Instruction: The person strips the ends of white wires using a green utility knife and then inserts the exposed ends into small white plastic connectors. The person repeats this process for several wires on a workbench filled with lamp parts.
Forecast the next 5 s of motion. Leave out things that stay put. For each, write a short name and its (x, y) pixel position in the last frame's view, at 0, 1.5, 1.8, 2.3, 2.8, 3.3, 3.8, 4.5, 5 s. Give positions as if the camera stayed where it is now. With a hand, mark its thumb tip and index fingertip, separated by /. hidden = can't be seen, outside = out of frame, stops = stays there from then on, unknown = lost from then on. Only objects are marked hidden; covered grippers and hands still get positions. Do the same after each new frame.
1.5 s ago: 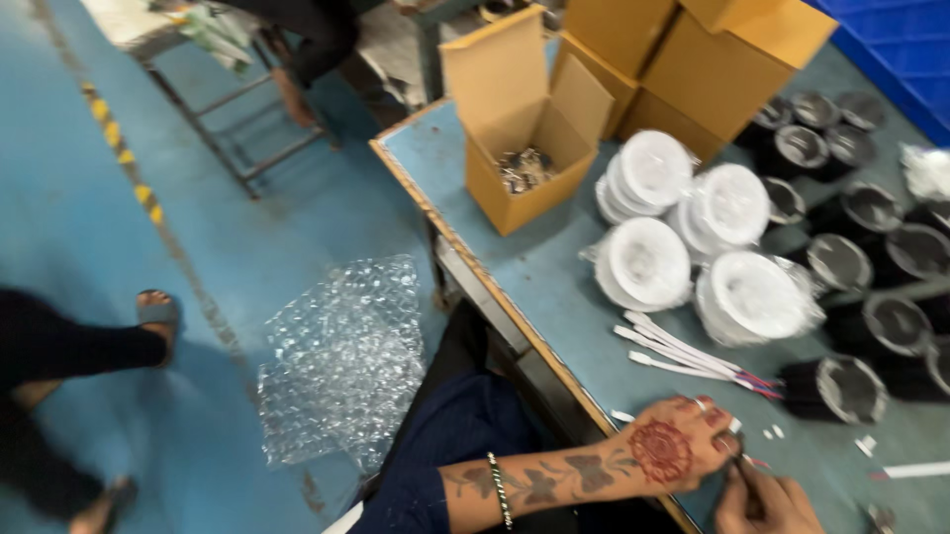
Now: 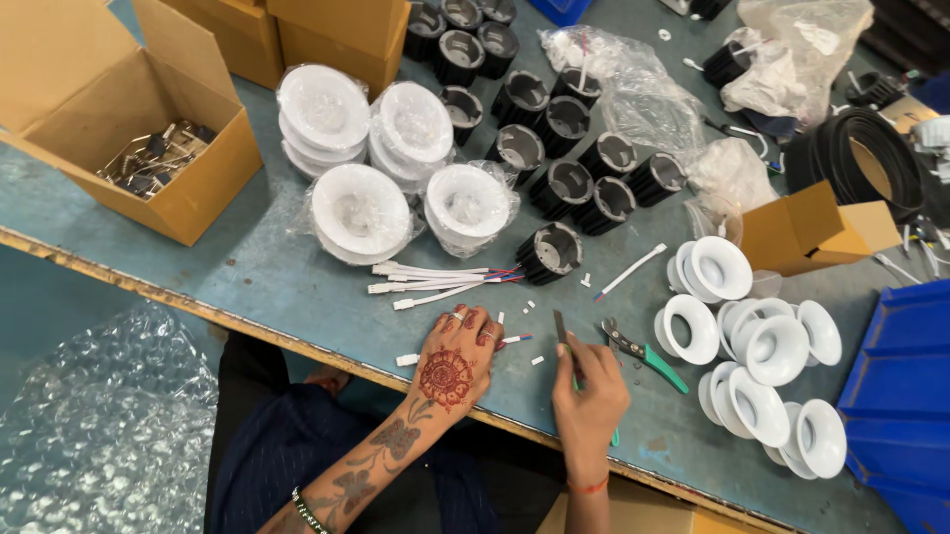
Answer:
green utility knife: (570, 356) (602, 347) stops
white wire with connector: (463, 350) (543, 454) (563, 467) (545, 446) (544, 443) (549, 436) (555, 449) (549, 463) (552, 459)
left hand: (486, 354)/(493, 343) (553, 490)/(542, 414) (572, 496)/(578, 444) (554, 481)/(549, 414) (508, 450)/(541, 438) (525, 449)/(545, 434) (521, 464)/(550, 447) (522, 448)/(508, 421) (520, 447)/(518, 425)
right hand: (561, 349)/(569, 334) (548, 458)/(563, 433) (551, 462)/(562, 444) (538, 450)/(556, 424) (562, 426)/(556, 420) (547, 442)/(572, 409) (537, 458)/(550, 418) (530, 453)/(551, 438) (537, 458)/(557, 432)

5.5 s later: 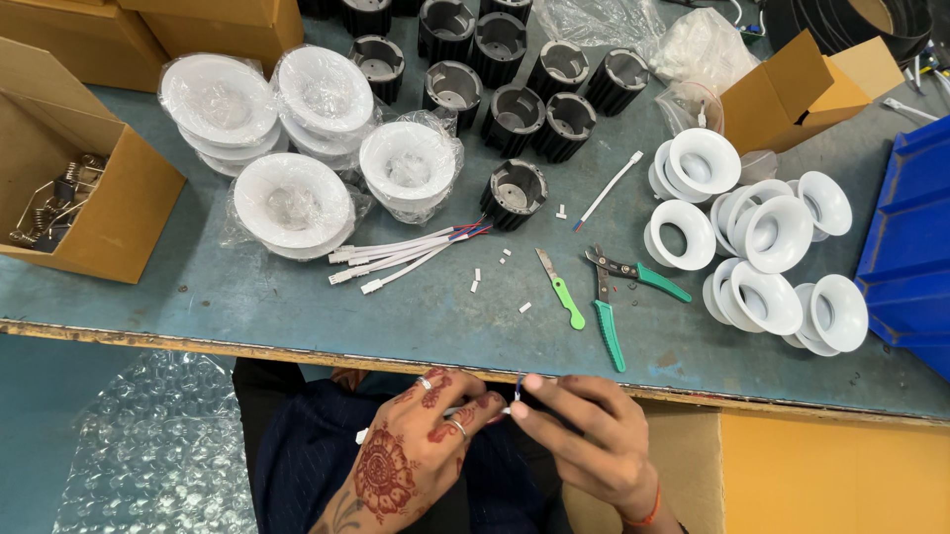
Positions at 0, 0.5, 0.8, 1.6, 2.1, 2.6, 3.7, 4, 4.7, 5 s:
white wire with connector: (453, 421) (516, 422) (532, 423) (521, 415) (461, 432) (445, 424) (418, 251) (422, 257) (411, 259) (411, 259)
white wire with connector: (609, 188) (609, 188) (609, 188) (609, 188) (609, 188) (609, 188) (609, 188) (616, 180) (533, 281) (491, 307)
left hand: (487, 419)/(499, 401) (508, 428)/(510, 407) (516, 425)/(529, 405) (505, 417)/(518, 403) (486, 451)/(507, 427) (471, 453)/(498, 418) (428, 264)/(441, 231) (427, 245)/(434, 227) (489, 312)/(497, 289) (456, 332)/(472, 309)
right hand: (545, 416)/(521, 400) (536, 410)/(544, 400) (547, 405)/(550, 397) (530, 410)/(534, 394) (539, 438)/(540, 424) (530, 440)/(525, 418) (607, 223)/(599, 204) (614, 207)/(597, 192) (526, 294)/(518, 289) (565, 300)/(573, 286)

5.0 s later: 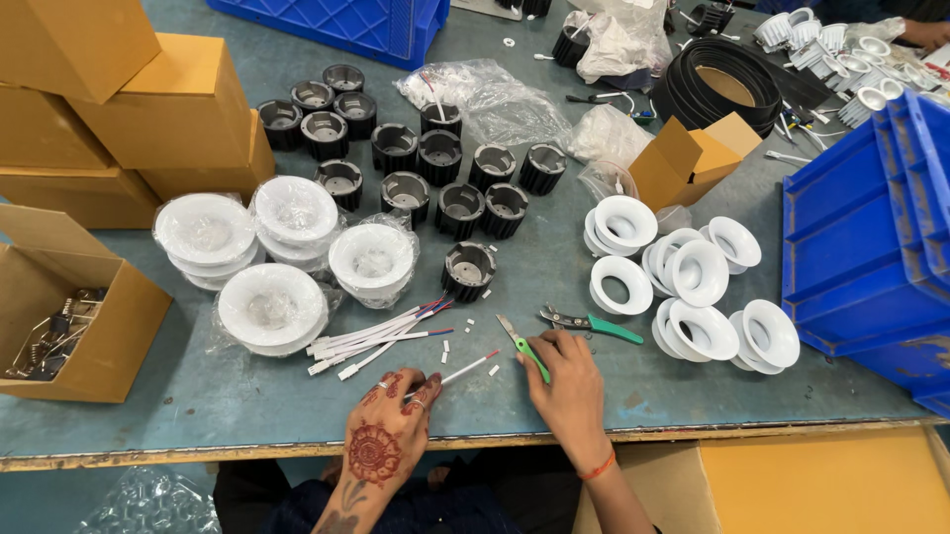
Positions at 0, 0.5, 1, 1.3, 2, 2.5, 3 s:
green utility knife: (524, 349) (529, 352) (517, 360) (493, 383) (469, 395) (461, 383) (458, 377)
white wire with connector: (453, 375) (436, 379) (413, 393) (418, 391) (420, 398) (419, 394) (417, 387)
left hand: (427, 404)/(439, 379) (438, 392)/(439, 380) (442, 393)/(443, 385) (447, 397)/(449, 390) stops
right hand: (523, 358)/(529, 344) (537, 359)/(541, 341) (528, 356)/(526, 345) (504, 386)/(505, 374) (484, 398)/(484, 383) (478, 393)/(476, 386) (477, 394)/(475, 388)

